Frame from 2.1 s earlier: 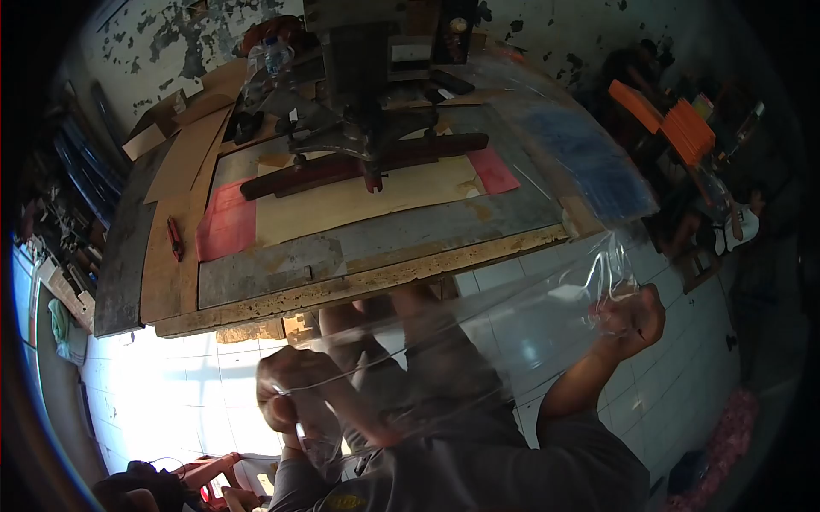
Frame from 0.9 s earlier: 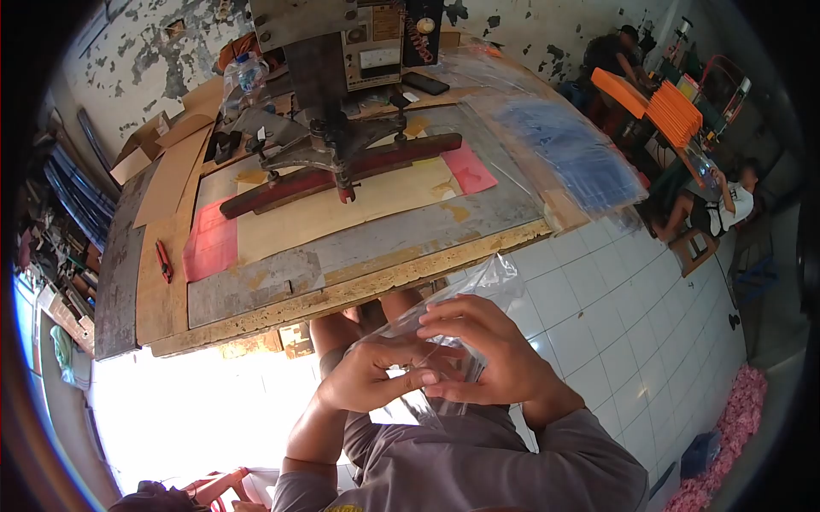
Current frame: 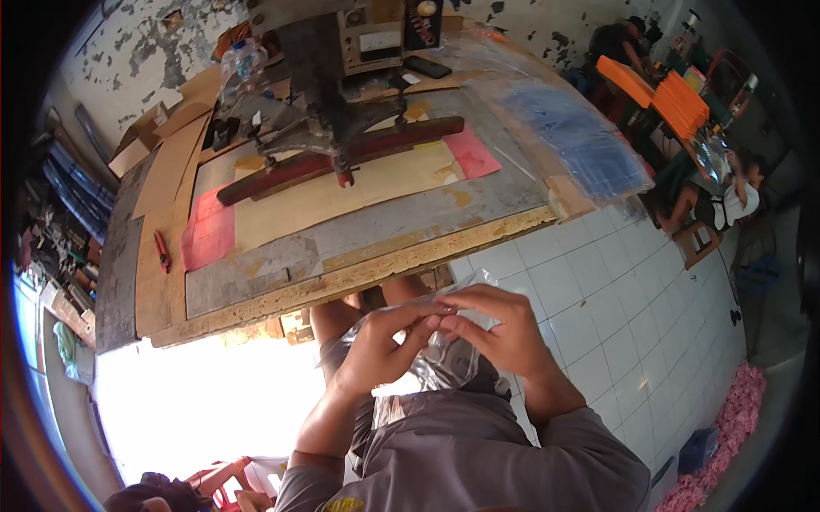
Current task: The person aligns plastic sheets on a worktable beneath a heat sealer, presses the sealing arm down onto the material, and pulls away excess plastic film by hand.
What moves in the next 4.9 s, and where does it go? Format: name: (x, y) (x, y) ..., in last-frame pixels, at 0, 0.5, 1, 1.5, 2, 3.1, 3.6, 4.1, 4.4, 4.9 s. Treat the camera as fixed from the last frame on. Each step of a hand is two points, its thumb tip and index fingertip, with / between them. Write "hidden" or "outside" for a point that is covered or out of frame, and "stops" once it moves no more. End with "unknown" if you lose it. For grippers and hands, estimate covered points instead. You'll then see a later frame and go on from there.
clear plastic sheet: (442, 346) (421, 356) (416, 354) (425, 348) (415, 315) (359, 316) (366, 286) stops
left hand: (433, 321)/(445, 308) (435, 309)/(437, 298) (423, 317)/(426, 304) (423, 334)/(407, 315) (316, 307)/(300, 292) (353, 263)/(345, 252) (363, 246)/(346, 208) (354, 243)/(335, 216) (355, 246)/(341, 226) (356, 246)/(350, 233)
right hand: (448, 324)/(445, 296) (446, 308)/(445, 282) (441, 313)/(433, 291) (453, 295)/(449, 283) (535, 244)/(525, 249) (398, 364)/(393, 351) (395, 226)/(390, 202) (406, 225)/(405, 208) (405, 230)/(402, 216) (403, 226)/(399, 220)

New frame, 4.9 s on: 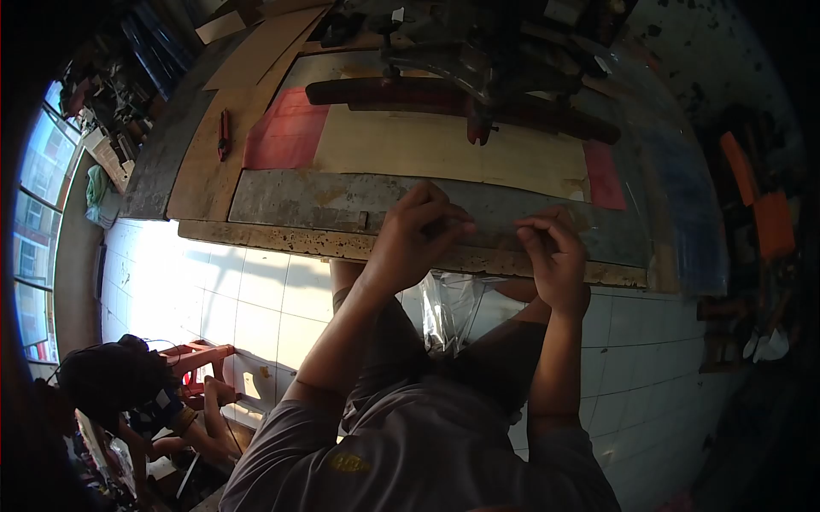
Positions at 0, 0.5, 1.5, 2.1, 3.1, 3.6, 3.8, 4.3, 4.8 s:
clear plastic sheet: (461, 276) (453, 280) (456, 285) (452, 285) (449, 284) (458, 243) (463, 236) (463, 234) (459, 240)
left hand: (464, 229)/(463, 211) (462, 217)/(460, 191) (458, 218)/(458, 202) (455, 216)/(455, 202) (449, 205)/(444, 186) (444, 141)/(452, 135) (438, 150)/(453, 139) (448, 180)/(459, 141) (461, 171)/(455, 131)
right hand: (522, 230)/(521, 221) (521, 226)/(525, 207) (531, 225)/(518, 213) (519, 235)/(518, 213) (515, 226)/(513, 218) (505, 152)/(500, 141) (505, 158)/(500, 146) (495, 176)/(494, 144) (485, 163)/(494, 138)

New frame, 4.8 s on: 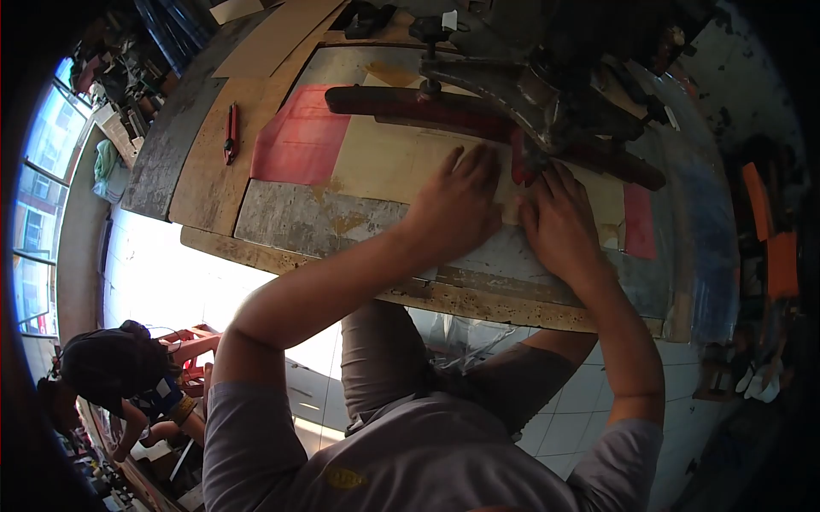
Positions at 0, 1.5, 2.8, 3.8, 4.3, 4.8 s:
clear plastic sheet: (487, 284) (491, 278) (502, 266) (497, 275) (501, 287) (501, 291)
left hand: (498, 209)/(495, 161) (507, 214)/(498, 157) (511, 214)/(501, 163) (508, 216)/(496, 169) (470, 291)/(469, 244) (455, 304)/(466, 281)
right hand: (524, 201)/(536, 173) (520, 199)/(534, 173) (526, 201)/(538, 172) (528, 200)/(539, 171) (542, 284)/(553, 250) (538, 317)/(536, 290)

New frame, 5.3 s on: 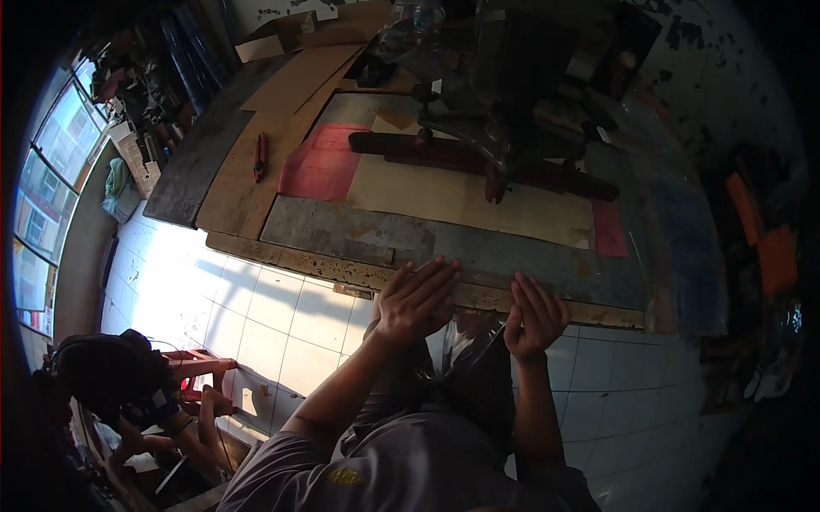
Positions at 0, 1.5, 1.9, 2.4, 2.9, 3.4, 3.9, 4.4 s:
clear plastic sheet: (484, 282) (482, 283) (476, 290) (476, 298) (463, 324) (457, 338) (438, 340) (490, 388)
left hand: (447, 292)/(454, 276) (446, 294)/(454, 275) (446, 298)/(455, 274) (445, 298)/(454, 275) (449, 329)/(453, 302) (447, 396)/(446, 373) (416, 357)/(408, 343) (425, 400)/(433, 388)
right hand: (517, 304)/(515, 284) (517, 303)/(516, 284) (506, 325)/(520, 308) (496, 331)/(506, 322) (466, 363)/(479, 353) (446, 410)/(455, 386) (469, 373)/(472, 366) (575, 363)/(573, 354)

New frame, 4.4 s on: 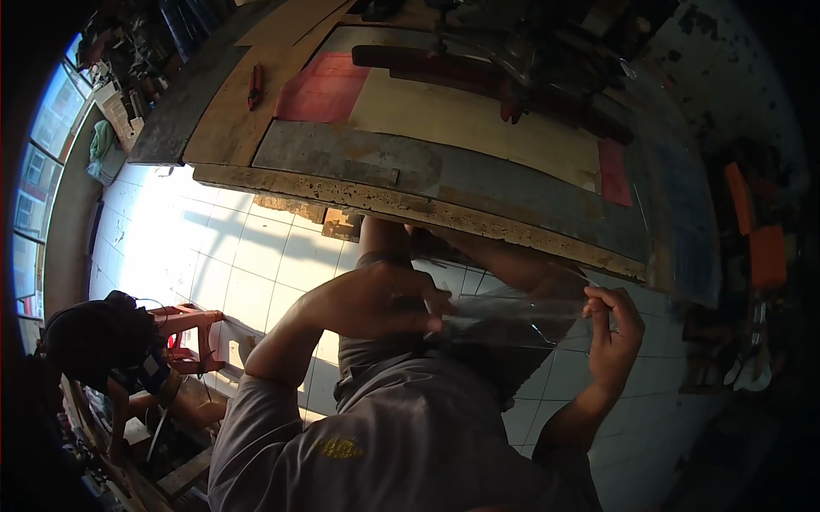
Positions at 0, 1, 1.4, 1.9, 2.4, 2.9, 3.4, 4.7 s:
clear plastic sheet: (506, 320) (481, 317) (482, 328) (502, 320) (484, 336) (520, 326) (543, 313) (545, 315)
left hand: (437, 330)/(443, 318) (462, 276)/(496, 277) (482, 299)/(489, 303) (522, 314)/(542, 299) (521, 309)/(539, 302) (481, 320)/(489, 285) (471, 275)/(468, 238) (489, 268)/(493, 232)
right hand: (590, 299)/(589, 289) (524, 326)/(543, 308) (561, 323)/(553, 323) (495, 343)/(537, 271) (523, 323)/(545, 291) (596, 301)/(599, 293) (684, 317)/(680, 310) (674, 296)/(672, 279)

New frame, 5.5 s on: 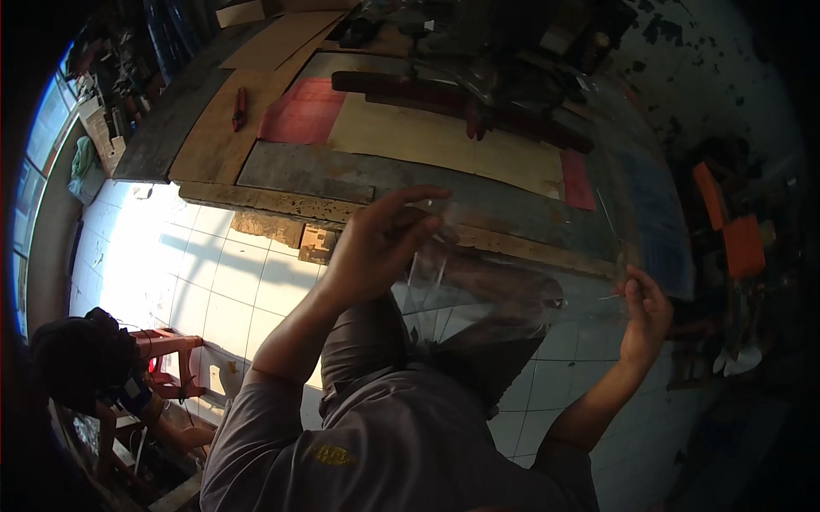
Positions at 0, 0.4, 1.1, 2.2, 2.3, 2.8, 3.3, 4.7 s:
clear plastic sheet: (506, 297) (486, 274) (462, 253) (464, 208) (464, 210) (454, 215) (455, 217) (456, 192)
left hand: (432, 224)/(440, 195) (397, 186)/(401, 154) (395, 156)/(395, 150) (390, 150)/(412, 133) (389, 151)/(410, 133) (392, 144)/(409, 133) (396, 143)/(404, 132) (394, 141)/(401, 123)
right hand: (631, 281)/(628, 269) (607, 258)/(604, 251) (563, 196)/(562, 192) (536, 182)/(535, 170) (537, 183)/(535, 169) (539, 180)/(534, 168) (538, 178)/(534, 168) (532, 165)/(527, 152)

